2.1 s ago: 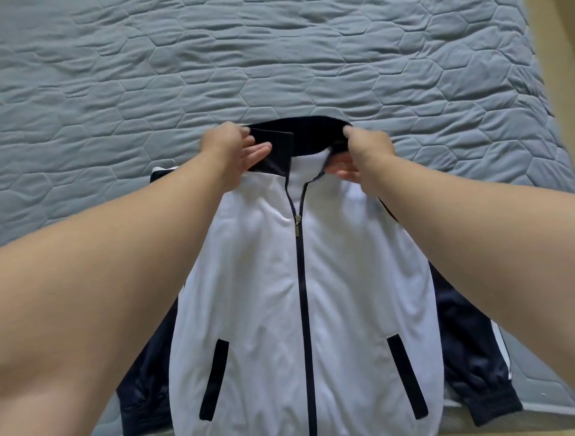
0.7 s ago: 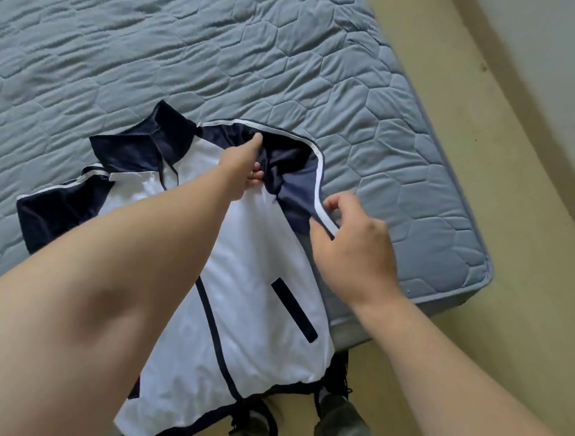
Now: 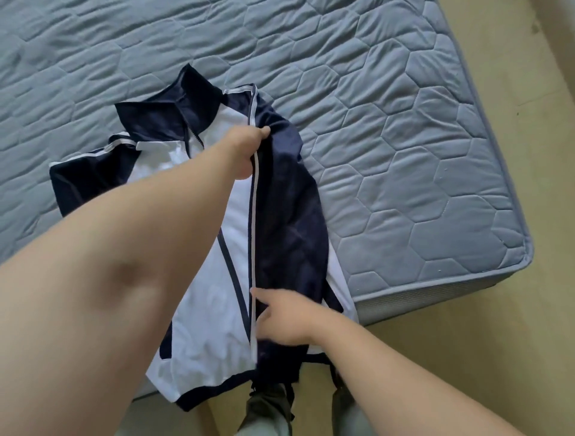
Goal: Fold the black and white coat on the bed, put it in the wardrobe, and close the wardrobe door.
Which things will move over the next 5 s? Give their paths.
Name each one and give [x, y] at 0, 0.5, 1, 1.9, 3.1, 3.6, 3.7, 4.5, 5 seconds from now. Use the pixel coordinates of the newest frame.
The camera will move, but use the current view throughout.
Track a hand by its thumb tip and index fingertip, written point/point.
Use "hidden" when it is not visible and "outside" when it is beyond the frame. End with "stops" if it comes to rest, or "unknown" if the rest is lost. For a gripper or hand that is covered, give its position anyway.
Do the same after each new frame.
white and navy zip-up jacket: [229, 243] [217, 230] [216, 235] [218, 239] [217, 239] [213, 235] [181, 251] [206, 238] [218, 234]
left hand: [272, 133]/[275, 139] [273, 239]/[266, 243] [262, 301]/[260, 299] [209, 299]/[196, 294] [134, 323]/[124, 326] [57, 338]/[56, 331] [59, 324]/[58, 305] [117, 250]/[131, 252] [192, 245]/[189, 209]
right hand: [261, 324]/[251, 291] [320, 247]/[329, 225] [289, 211]/[300, 213] [302, 203]/[300, 185] [214, 272]/[221, 253] [81, 320]/[103, 312] [55, 285]/[78, 303] [184, 320]/[177, 321] [247, 301]/[233, 308]

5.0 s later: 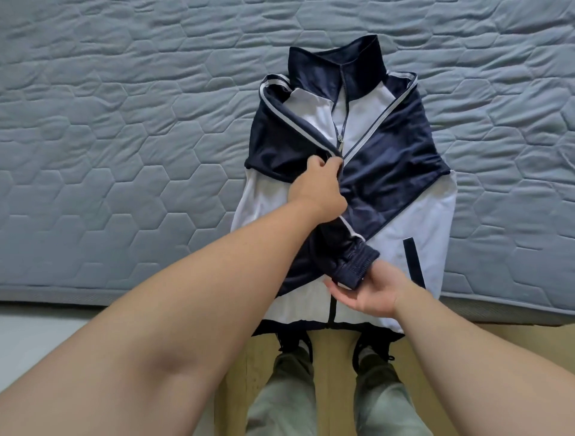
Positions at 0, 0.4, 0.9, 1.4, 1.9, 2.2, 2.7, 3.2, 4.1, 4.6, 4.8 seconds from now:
white and navy zip-up jacket: [346, 193] [343, 194] [345, 193] [344, 196] [339, 196] [339, 198] [341, 194] [338, 195] [337, 179] [339, 192] [341, 206]
left hand: [333, 193]/[337, 162] [333, 180]/[333, 159] [290, 180]/[284, 154] [283, 181]/[276, 199] [267, 168]/[267, 163] [281, 176]/[280, 174] [260, 159]/[259, 158] [277, 110]/[263, 111] [270, 58]/[269, 53] [281, 117]/[287, 108] [279, 149]/[283, 143]
right hand: [352, 260]/[335, 261] [367, 263]/[371, 258] [423, 300]/[434, 304] [380, 218]/[396, 202] [401, 197]/[398, 208] [423, 264]/[429, 256] [429, 272]/[436, 272] [411, 135]/[421, 130] [417, 52]/[423, 48] [419, 102]/[424, 104] [427, 137]/[436, 133]

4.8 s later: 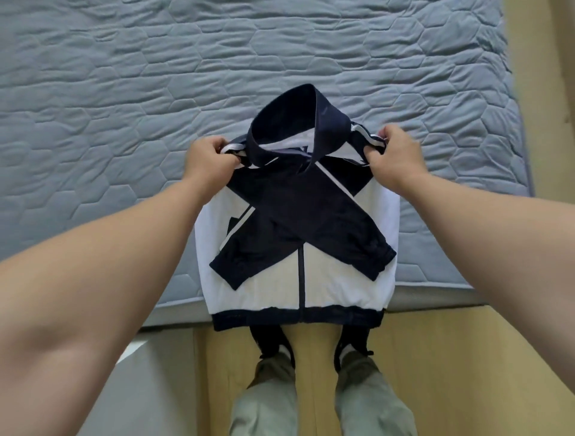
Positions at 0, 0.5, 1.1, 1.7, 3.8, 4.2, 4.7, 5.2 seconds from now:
white and navy zip-up jacket: [299, 211] [300, 257] [300, 260] [298, 256] [440, 216] [392, 235] [389, 244] [392, 242]
left hand: [238, 163]/[241, 157] [232, 288]/[232, 290] [251, 299]/[270, 272] [252, 304]/[258, 295] [407, 183]/[396, 169] [317, 217]/[305, 213] [402, 199]/[398, 174] [382, 200]/[359, 175]
right hand: [368, 145]/[375, 142] [361, 278]/[368, 279] [352, 304]/[334, 289] [353, 311]/[341, 290] [464, 266]/[461, 245] [387, 293]/[387, 273] [415, 251]/[425, 226] [416, 251]/[428, 226]

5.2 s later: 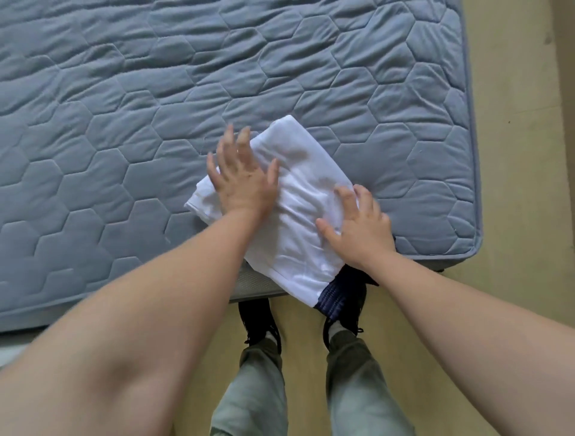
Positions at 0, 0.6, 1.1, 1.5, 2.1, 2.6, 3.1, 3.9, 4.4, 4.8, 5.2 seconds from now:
white and navy zip-up jacket: [292, 211] [286, 220] [313, 253] hidden hidden hidden hidden hidden hidden hidden hidden
left hand: [274, 162]/[244, 131] [272, 239]/[270, 235] [182, 226]/outside unknown
right hand: [320, 219]/[339, 188] [320, 200]/[322, 193] [526, 288]/[521, 47] unknown

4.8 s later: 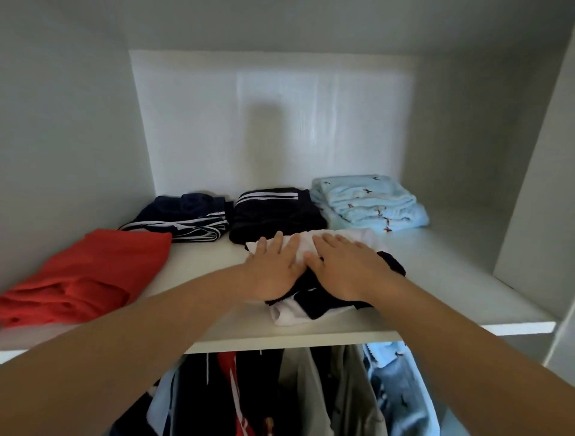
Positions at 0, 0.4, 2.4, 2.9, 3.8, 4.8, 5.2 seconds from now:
white and navy zip-up jacket: [323, 279] [370, 268] [360, 246] stops
folded navy garment with white stripes: [180, 218] [180, 218] [177, 212] [212, 160] [273, 202] [180, 205] [181, 201]
folded black garment with white stripes: [275, 214] [275, 214] [275, 214] [275, 214] [275, 214] [196, 238] [193, 237]
left hand: [299, 260]/[293, 236] [337, 263]/[335, 238] [165, 238]/[160, 217] [182, 187]/[187, 170] [255, 227]/[260, 215] [140, 230]/[140, 226] [162, 219]/[161, 223]
right hand: [308, 252]/[315, 234] [364, 246]/[360, 231] [198, 197]/[206, 196] [223, 140]/[225, 140] [303, 205]/[304, 208] [205, 211]/[219, 209] [211, 191]/[227, 190]

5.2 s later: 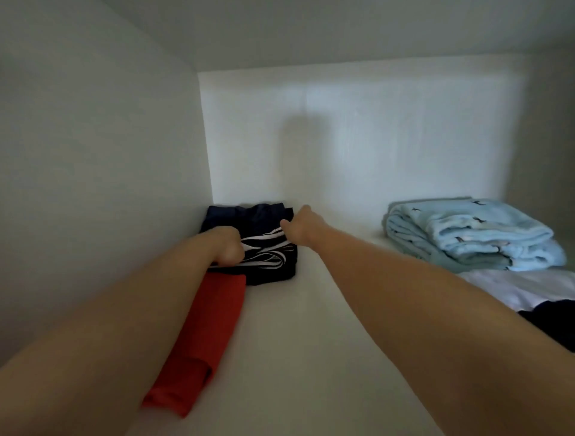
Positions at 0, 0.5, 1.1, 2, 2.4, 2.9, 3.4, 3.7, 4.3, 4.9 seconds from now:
white and navy zip-up jacket: [530, 301] [530, 301] [530, 301] [530, 301] [560, 349] [522, 357] [446, 330] [332, 298] [159, 316] [168, 314]
folded light blue patterned garment: [472, 234] [472, 234] [480, 233] [386, 240] [374, 254] stops
left hand: [232, 255]/[230, 258] [407, 237]/[409, 210] [455, 261]/[442, 245] [354, 261]/[350, 213] [515, 326]/[419, 293] [430, 310]/[421, 326] [366, 291]/[347, 282] [258, 272]/[235, 228] [147, 322]/[123, 302] [161, 329]/[151, 304]
right hand: [286, 221]/[301, 219] [462, 192]/[475, 201] [491, 229]/[488, 225] [402, 223]/[412, 206] [528, 269]/[555, 286] [545, 311]/[533, 325] [479, 285]/[456, 283] [365, 245]/[358, 255] [213, 268]/[203, 285] [189, 290]/[192, 296]

